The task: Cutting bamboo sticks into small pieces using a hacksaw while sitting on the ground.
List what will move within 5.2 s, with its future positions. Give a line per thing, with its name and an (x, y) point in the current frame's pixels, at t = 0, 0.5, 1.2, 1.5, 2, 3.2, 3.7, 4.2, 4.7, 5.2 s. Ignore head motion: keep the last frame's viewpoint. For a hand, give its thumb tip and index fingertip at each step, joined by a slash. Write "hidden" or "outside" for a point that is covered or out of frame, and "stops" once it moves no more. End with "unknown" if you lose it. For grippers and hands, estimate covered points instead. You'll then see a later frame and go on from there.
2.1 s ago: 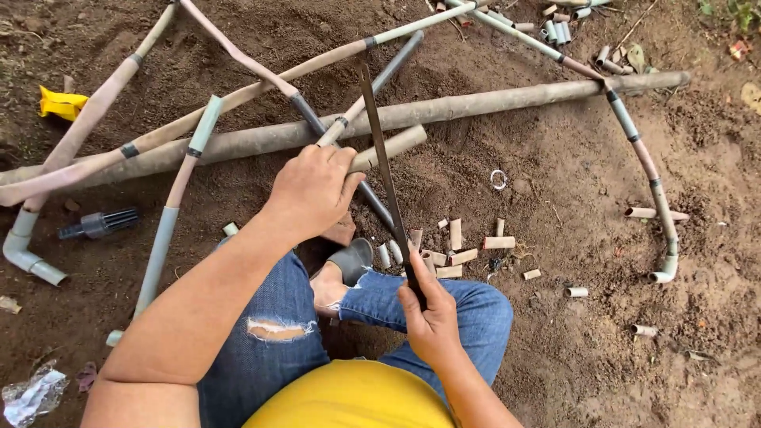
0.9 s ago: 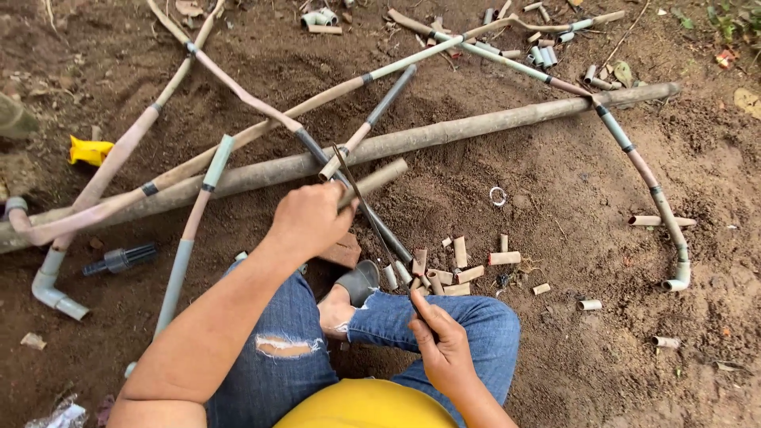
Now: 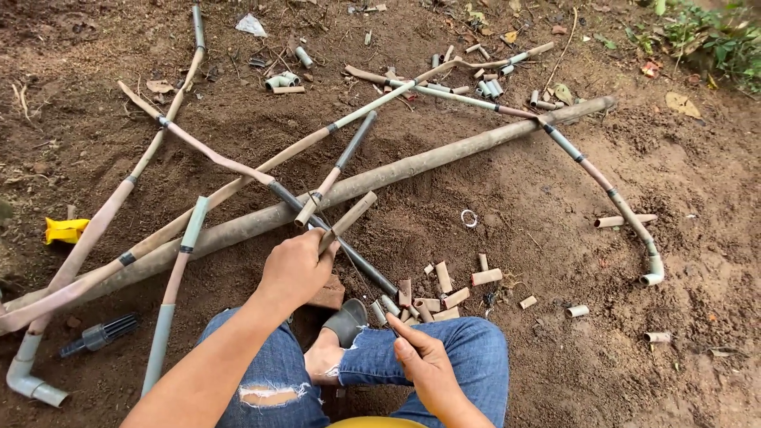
hacksaw blade: (354, 265) (355, 270) (350, 282) (365, 281) (357, 265) (372, 279) (358, 288) (340, 250) (348, 272) (350, 259)
short tan bamboo stick: (345, 222) (340, 218) (314, 206) (354, 228) (348, 227) (381, 262) (334, 225) (363, 255) (350, 244) (375, 272)
left hand: (330, 246)/(324, 252) (325, 242)/(321, 247) (309, 236)/(308, 239) (341, 259)/(336, 265) (335, 251)/(328, 262) (346, 276)/(346, 276) (324, 254)/(316, 262) (345, 276)/(334, 287) (332, 261)/(326, 269) (349, 291)/(342, 293)
right hand: (397, 344)/(389, 317) (403, 350)/(394, 324) (406, 362)/(396, 338) (402, 348)/(394, 322) (406, 349)/(398, 323) (407, 343)/(401, 317) (407, 354)/(397, 330) (394, 336)/(385, 309) (397, 347)/(388, 320) (390, 336)/(381, 309)

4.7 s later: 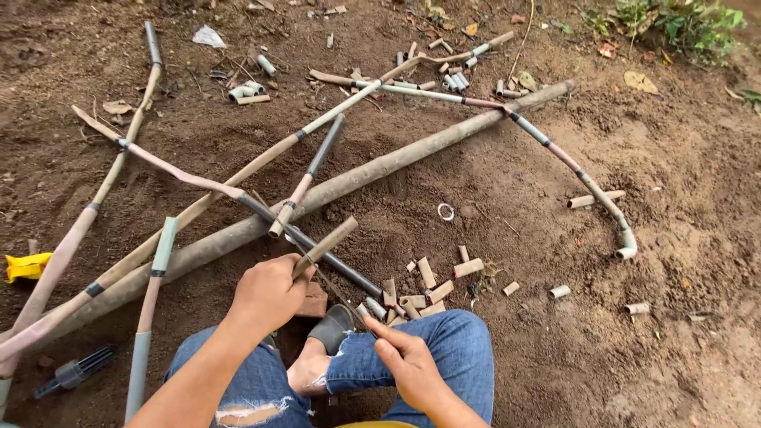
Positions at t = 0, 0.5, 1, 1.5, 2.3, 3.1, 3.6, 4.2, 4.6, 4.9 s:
hacksaw blade: (323, 276) (323, 263) (336, 281) (332, 284) (313, 252) (289, 272) (280, 277) (301, 316) (308, 316) (317, 320)
short tan bamboo stick: (322, 247) (350, 273) (326, 245) (313, 241) (352, 278) (312, 296) (302, 288) (316, 334) (325, 343) (331, 342)
left hand: (305, 267)/(301, 275) (326, 294)/(320, 298) (309, 274)/(313, 288) (303, 261)/(295, 275) (333, 298)/(321, 302) (293, 317)/(291, 316) (284, 307)/(286, 301) (302, 343)/(298, 350) (310, 352)/(308, 355) (316, 349)/(313, 346)
right hand: (379, 344)/(368, 319) (371, 334)/(360, 309) (369, 331)/(358, 306) (376, 339)/(363, 315) (370, 333)/(359, 307) (325, 346)/(311, 317) (315, 332)/(309, 298) (333, 359)/(327, 334) (334, 365)/(330, 340) (335, 356)/(331, 333)

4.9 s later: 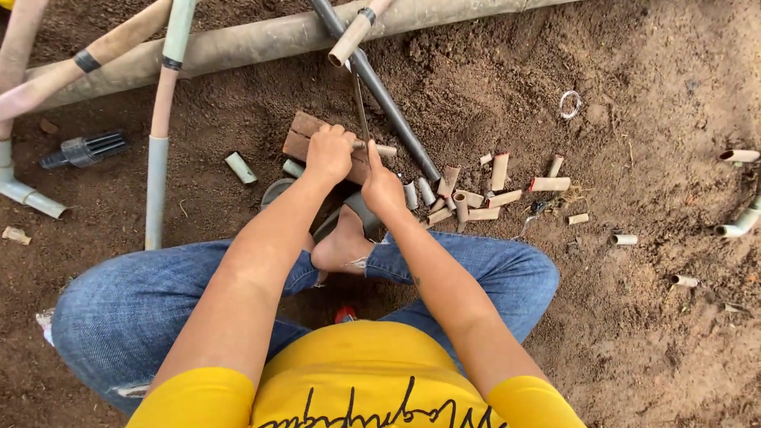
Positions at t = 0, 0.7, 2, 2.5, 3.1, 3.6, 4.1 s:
short tan bamboo stick: (369, 147) (372, 136) (374, 136) (371, 139) (373, 134) (372, 135) (369, 125)
left hand: (350, 148)/(348, 144) (355, 142)/(351, 137) (355, 143)/(353, 142) (351, 146)/(351, 143) (352, 145)/(353, 142) (350, 144)/(351, 142) (344, 132)/(345, 132)
right hand: (372, 168)/(374, 141) (379, 191)/(380, 160) (385, 191)/(380, 158) (383, 188)/(377, 157) (388, 199)/(382, 164) (385, 190)/(379, 156) (379, 186)/(372, 149)

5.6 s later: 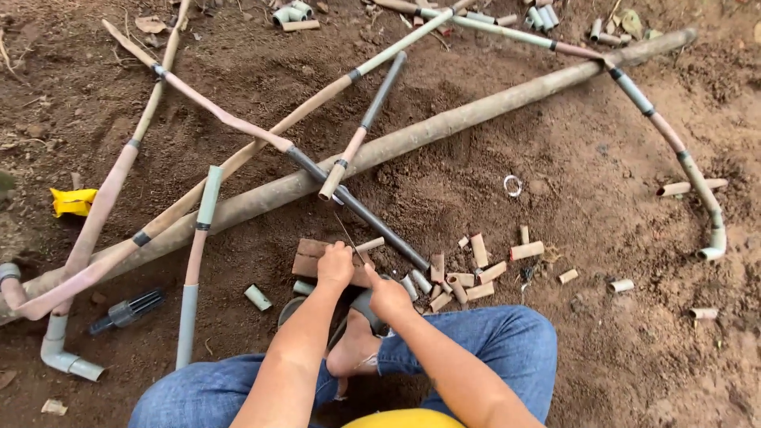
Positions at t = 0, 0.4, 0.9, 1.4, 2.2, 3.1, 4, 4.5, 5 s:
hacksaw blade: (353, 246) (353, 247) (352, 247) (350, 246) (354, 246) (358, 252) (376, 226) (392, 221) (391, 197)
short tan bamboo stick: (363, 247) (360, 242) (359, 244) (362, 249) (362, 242) (364, 245) (379, 220) (396, 213) (392, 185)
left hand: (346, 257)/(347, 257) (346, 254)/(344, 254) (344, 254)/(342, 254) (346, 254)/(342, 255) (348, 253)/(347, 253) (350, 261)/(347, 252) (370, 228)/(356, 228) (382, 219)/(372, 216) (372, 193)/(366, 189)
right hand: (381, 292)/(371, 267) (385, 294)/(373, 268) (380, 291)/(369, 265) (379, 292)/(368, 264) (381, 293)/(370, 265) (379, 310)/(377, 276) (386, 294)/(392, 258) (393, 289)/(404, 252) (400, 265)/(412, 235)

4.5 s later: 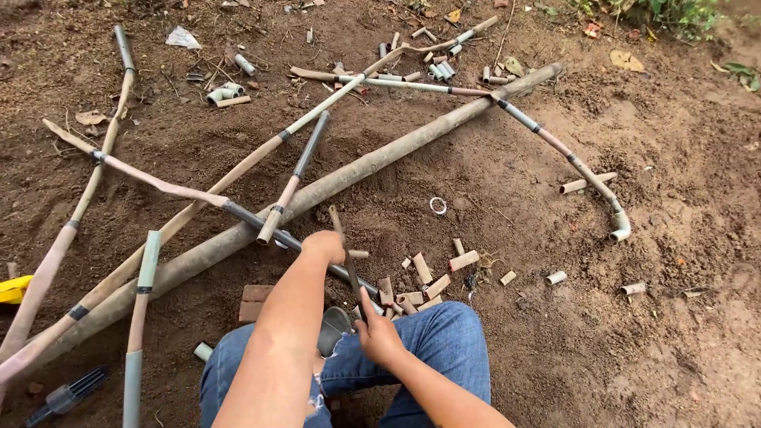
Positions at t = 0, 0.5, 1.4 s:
hacksaw blade: (347, 259) (342, 238) (341, 233)
short tan bamboo stick: (351, 253) (342, 228) (338, 197)
left hand: (338, 260)/(329, 260) (325, 238)/(320, 236) (316, 205)/(312, 208)
right hand: (359, 325)/(363, 287) (363, 301)/(369, 270) (364, 271)/(357, 258)

